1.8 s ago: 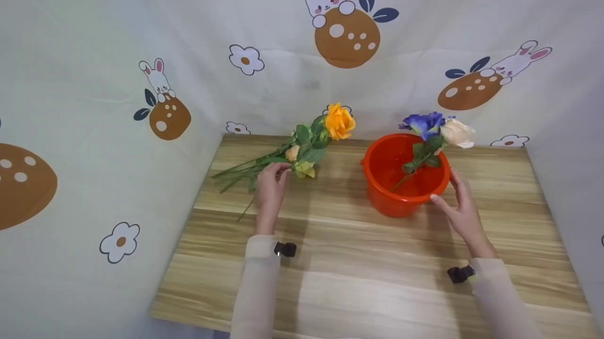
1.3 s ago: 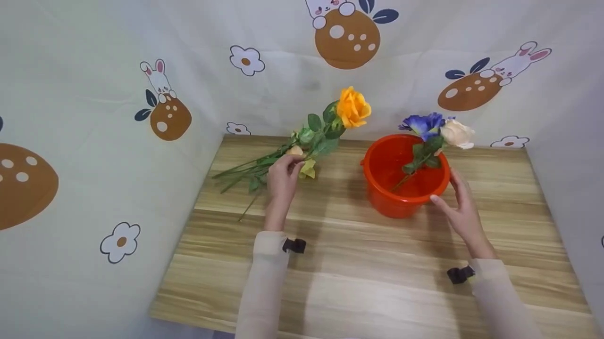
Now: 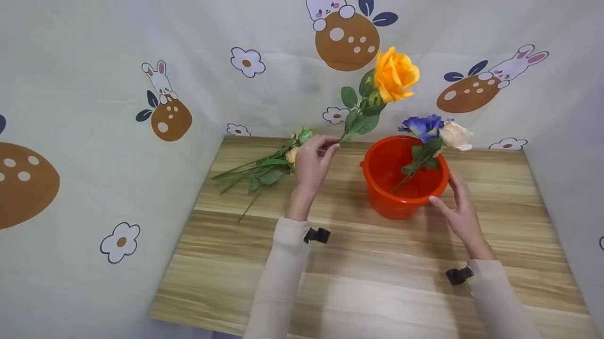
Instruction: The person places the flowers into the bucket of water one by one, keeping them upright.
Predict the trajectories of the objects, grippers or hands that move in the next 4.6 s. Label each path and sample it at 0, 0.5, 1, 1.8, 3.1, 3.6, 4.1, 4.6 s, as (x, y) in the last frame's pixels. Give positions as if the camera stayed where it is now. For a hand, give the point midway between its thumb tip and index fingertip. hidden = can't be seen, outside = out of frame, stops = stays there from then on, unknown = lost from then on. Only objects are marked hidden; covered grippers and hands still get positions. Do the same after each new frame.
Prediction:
orange rose: (363, 111) (384, 101) (401, 95) (419, 102) (423, 128) (421, 131) (416, 133) (416, 136)
left hand: (336, 144) (353, 137) (370, 131) (390, 135) (397, 161) (395, 165) (393, 168) (391, 169)

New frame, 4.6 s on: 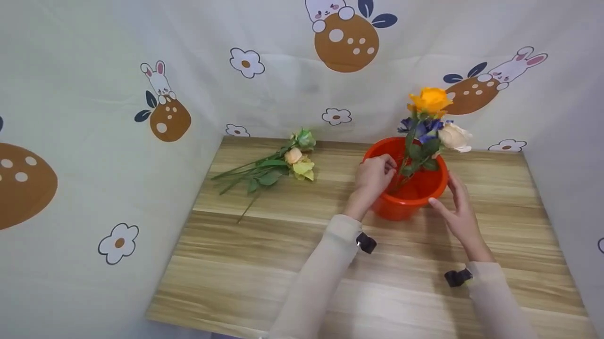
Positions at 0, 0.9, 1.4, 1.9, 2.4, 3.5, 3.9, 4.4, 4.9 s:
left hand: (391, 171) (392, 170) (393, 169) (387, 167) (374, 167) (336, 180) (318, 186) (300, 190) (286, 190)

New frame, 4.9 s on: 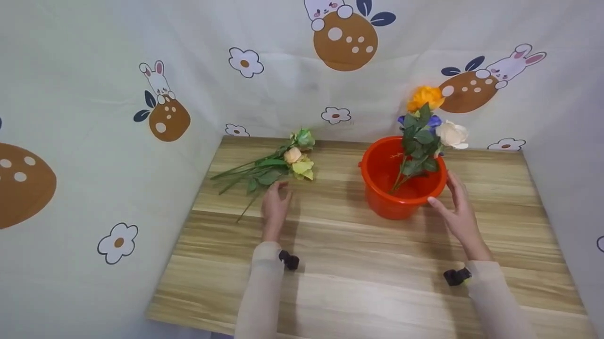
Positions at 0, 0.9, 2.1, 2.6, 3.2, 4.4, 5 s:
yellow flower: (286, 174) (286, 174) (289, 175) (292, 175) (301, 177) (315, 154) (324, 143)
left hand: (285, 190) (262, 190) (268, 197) (275, 201) (286, 201) (304, 181) (312, 171)

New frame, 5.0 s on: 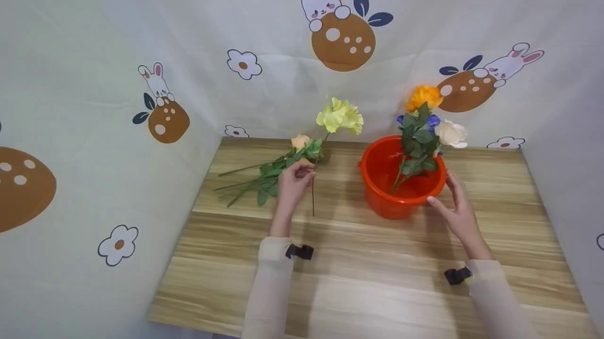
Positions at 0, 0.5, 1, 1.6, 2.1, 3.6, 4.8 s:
yellow flower: (323, 143) (331, 135) (345, 123) (386, 109) (408, 115) (402, 133) (400, 142)
left hand: (312, 172) (321, 163) (335, 151) (371, 139) (390, 146) (386, 162) (387, 166)

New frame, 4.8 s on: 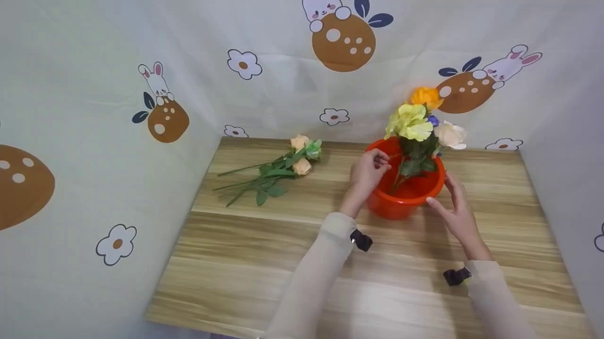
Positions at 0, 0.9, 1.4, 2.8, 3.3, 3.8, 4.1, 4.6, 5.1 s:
yellow flower: (399, 143) (384, 137) stops
left hand: (386, 166) (384, 161) (366, 159) (306, 165) (284, 166) (275, 166) (274, 165) (274, 165) (268, 166)

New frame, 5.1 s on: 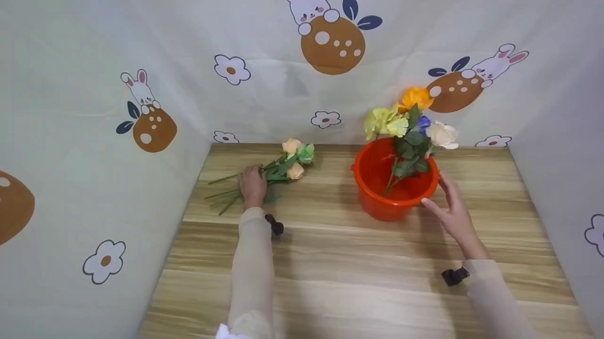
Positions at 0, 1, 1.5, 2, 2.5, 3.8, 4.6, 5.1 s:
green rose: (279, 163) (277, 155) (281, 152) (284, 150) (284, 147) (320, 148) (357, 127) (378, 111)
left hand: (260, 172) (257, 168) (261, 165) (262, 163) (268, 166) (315, 173) (353, 154) (375, 144)

